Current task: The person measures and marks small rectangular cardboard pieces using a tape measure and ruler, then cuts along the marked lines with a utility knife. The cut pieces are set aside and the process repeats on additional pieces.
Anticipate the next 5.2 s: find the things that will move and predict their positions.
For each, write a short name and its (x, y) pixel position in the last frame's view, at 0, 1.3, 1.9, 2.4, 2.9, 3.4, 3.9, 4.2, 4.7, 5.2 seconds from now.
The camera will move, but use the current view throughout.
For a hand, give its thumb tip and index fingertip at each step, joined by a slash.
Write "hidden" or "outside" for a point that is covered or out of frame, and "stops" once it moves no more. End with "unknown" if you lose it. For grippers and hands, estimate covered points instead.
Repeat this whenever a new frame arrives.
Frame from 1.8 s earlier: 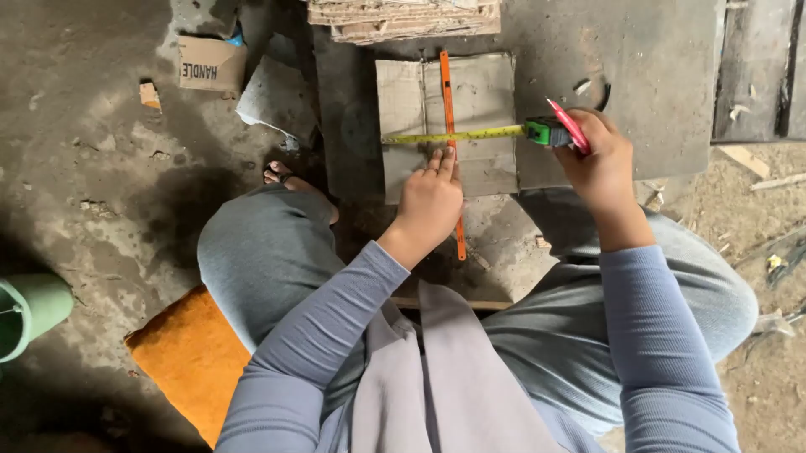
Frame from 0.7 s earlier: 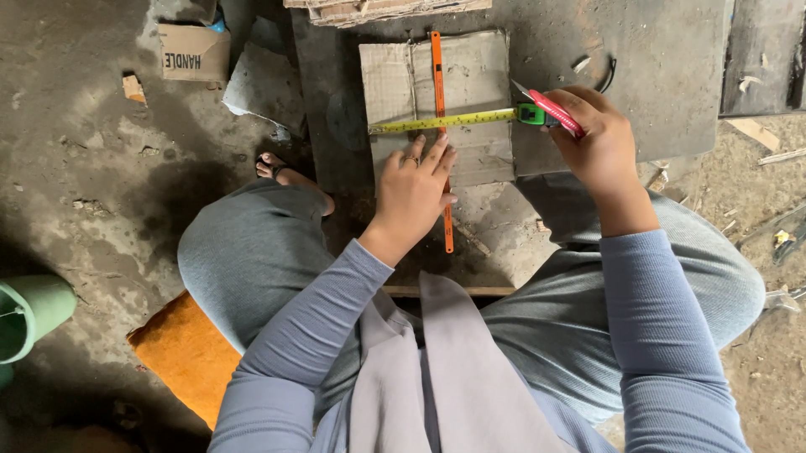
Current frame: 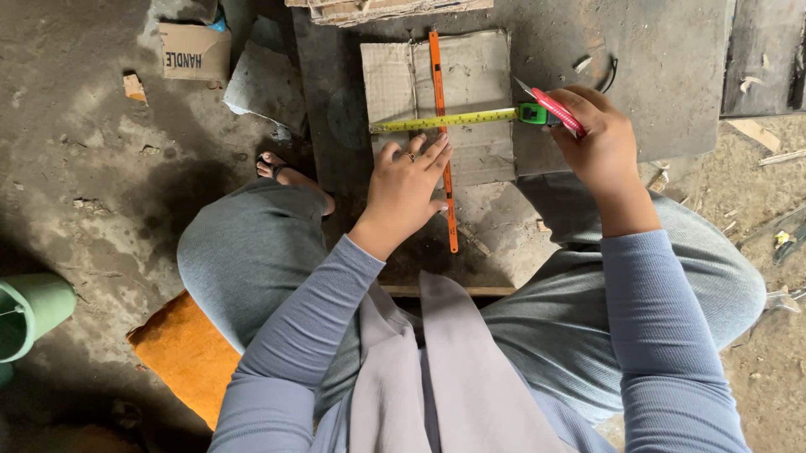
green and black tape measure: (536, 115) (639, 72) (636, 64) stops
red utility knife: (555, 111) (690, 69) (584, 100) (468, 92) (444, 68) (441, 61) (441, 70) (444, 72) (445, 96) (448, 106)
left hand: (442, 207)/(448, 152) (443, 196)/(447, 148) (443, 167)/(448, 141) (451, 158)/(444, 111) (442, 161)/(437, 93) (426, 139)/(437, 94) (430, 138)/(437, 109) (426, 148)/(440, 96) (438, 155)/(440, 94) (441, 160)/(442, 96)
right hand: (553, 125)/(549, 92) (621, 84)/(665, 61) (578, 134)/(590, 76) (470, 133)/(481, 86) (451, 123)/(453, 70) (453, 119)/(448, 70) (442, 134)/(445, 80) (452, 129)/(450, 82) (448, 154)/(453, 111) (451, 161)/(455, 115)

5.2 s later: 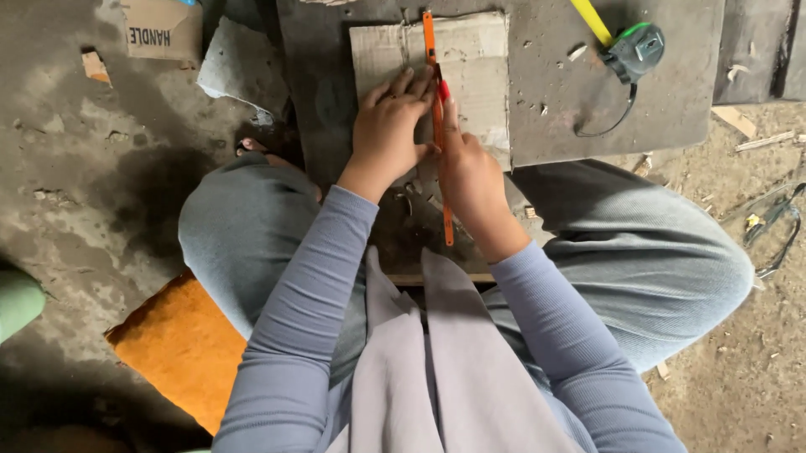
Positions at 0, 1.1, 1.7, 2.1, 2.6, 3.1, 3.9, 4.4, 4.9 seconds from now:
red utility knife: (445, 93) (448, 141) (450, 137) (449, 144) (453, 169) (451, 176) (453, 180) (455, 188) (456, 201)
right hand: (446, 150)/(452, 103) (450, 195)/(454, 154) (451, 192)/(454, 150) (452, 196)/(454, 158) (458, 228)/(460, 183) (451, 230)/(458, 190) (457, 234)/(461, 192) (456, 241)/(461, 201) (462, 256)/(464, 214)

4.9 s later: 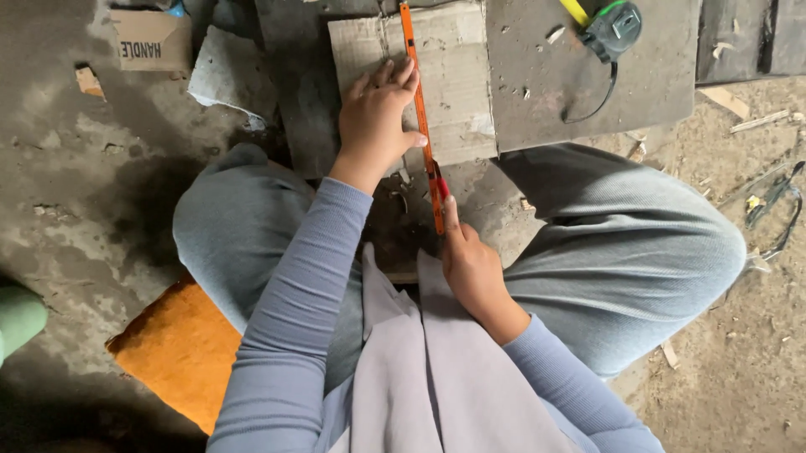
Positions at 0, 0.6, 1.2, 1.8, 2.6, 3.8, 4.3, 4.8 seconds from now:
red utility knife: (443, 190) (443, 190) (453, 209) (426, 38) (475, 57) (487, 38) (473, 45) (414, 69)
orange hacksaw blade: (422, 118) (422, 118) (422, 121) (422, 124) (421, 122) (431, 110) (434, 112) (450, 189)
creased cardboard piece: (413, 88) (413, 88) (413, 88) (413, 88) (413, 88) (421, 83) (418, 83) (379, 71)
left hand: (423, 142)/(415, 73) (423, 139)/(416, 69) (422, 143)/(415, 71) (422, 142)/(413, 70) (424, 145)/(412, 75) (439, 131)/(416, 53) (436, 135)/(422, 69) (425, 118)/(420, 98)
right hand: (452, 246)/(451, 202) (453, 245)/(451, 203) (465, 250)/(457, 201) (443, 85)/(434, 32) (478, 94)/(489, 82) (489, 66)/(498, 36) (478, 77)/(486, 46) (419, 94)/(427, 72)

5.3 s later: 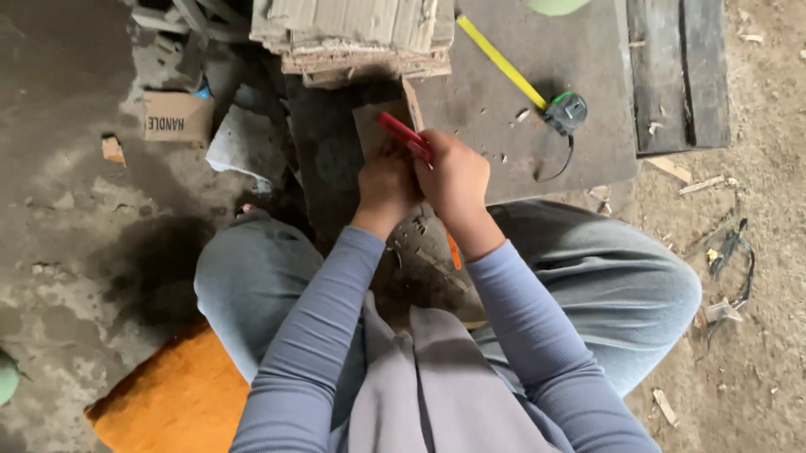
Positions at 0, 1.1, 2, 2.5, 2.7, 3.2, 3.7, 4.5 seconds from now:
red utility knife: (405, 137) (430, 116) (419, 115) (430, 147) (433, 156) (449, 205) (476, 181) (422, 120)
orange hacksaw blade: (452, 247) (421, 177) stops
creased cardboard piece: (385, 138) (422, 154) stops
left hand: (424, 174)/(421, 156) (427, 186)/(415, 144) stops
right hand: (418, 161)/(421, 141) (442, 154)/(441, 118) (423, 150)/(422, 118) (442, 190)/(434, 149) (447, 199)/(436, 158) (463, 247)/(453, 206) (478, 220)/(485, 173) (432, 157)/(425, 118)

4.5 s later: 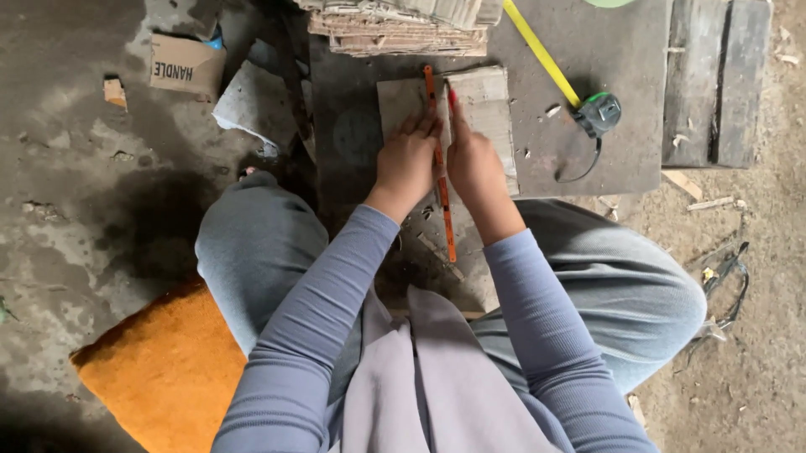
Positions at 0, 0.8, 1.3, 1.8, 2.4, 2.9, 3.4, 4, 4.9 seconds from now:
red utility knife: (452, 101) (482, 233) (509, 135) (544, 109) (551, 162) (445, 92) (421, 88) (527, 126) (580, 99)
orange hacksaw blade: (441, 164) (442, 167) (442, 166) (441, 168) (443, 166) (436, 178) (408, 222) (453, 175) (458, 168)
creased cardboard piece: (445, 137) (448, 140) (416, 140) (419, 141) (422, 137) (411, 146) (400, 165) (446, 142) (446, 141)
narrow rectangular cardboard piece: hidden hidden (475, 129) (505, 134) (598, 82) (598, 82) (598, 82) (598, 82) (627, 69)
left hand: (440, 169)/(438, 126) (450, 172)/(442, 121) (447, 174)/(440, 123) (445, 179)/(442, 127) (454, 192)/(467, 158) (456, 234)/(467, 229) (425, 279)/(439, 272) (477, 231)/(485, 226) (466, 224)/(465, 229)
right hand: (457, 142)/(456, 99) (488, 274)/(486, 234) (503, 166)/(517, 152) (554, 138)/(557, 118) (538, 186)/(537, 184) (465, 117)/(455, 102) (431, 121)/(438, 93) (505, 161)/(523, 156) (591, 139)/(596, 120)

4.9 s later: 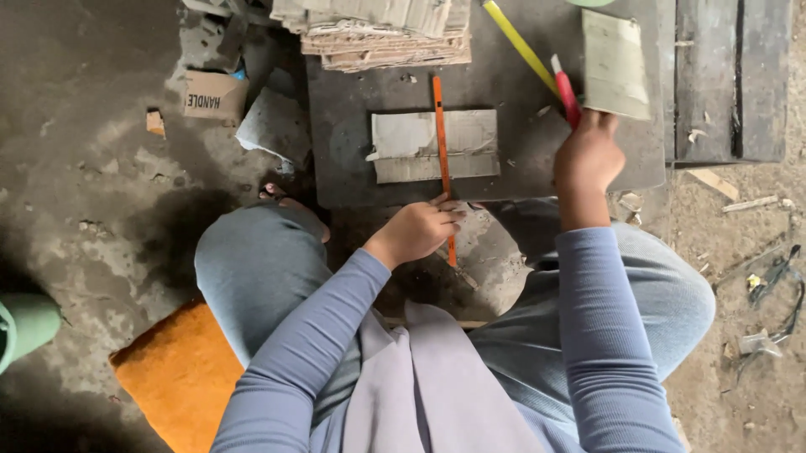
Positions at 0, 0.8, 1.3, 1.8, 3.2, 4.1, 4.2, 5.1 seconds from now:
green and black tape measure: hidden (557, 158) (507, 165) (512, 162) (507, 160) (595, 123) (595, 112) (604, 114)
red utility knife: (568, 98) (556, 163) (504, 181) (509, 178) (505, 177) (627, 120) (612, 127) (456, 210)
orange hacksaw blade: (445, 171) (442, 169) (442, 170) (437, 173) (434, 177) (437, 178) (436, 180) (427, 176)
narrow rectangular cardboard piece: (615, 65) (597, 68) stops
left hand: (455, 225)/(455, 230) (435, 225)/(447, 234) (447, 221)/(442, 230) (442, 222)/(427, 229) (443, 233)/(438, 240) (436, 230)/(441, 243) (441, 227)/(437, 241) (439, 232)/(442, 236)
right hand: (583, 137)/(587, 119) (547, 184)/(572, 146) (531, 178)/(507, 157) (530, 177)/(513, 158) (528, 174)/(510, 155) (601, 137)/(627, 112) (598, 136)/(632, 115) (435, 229)/(442, 230)

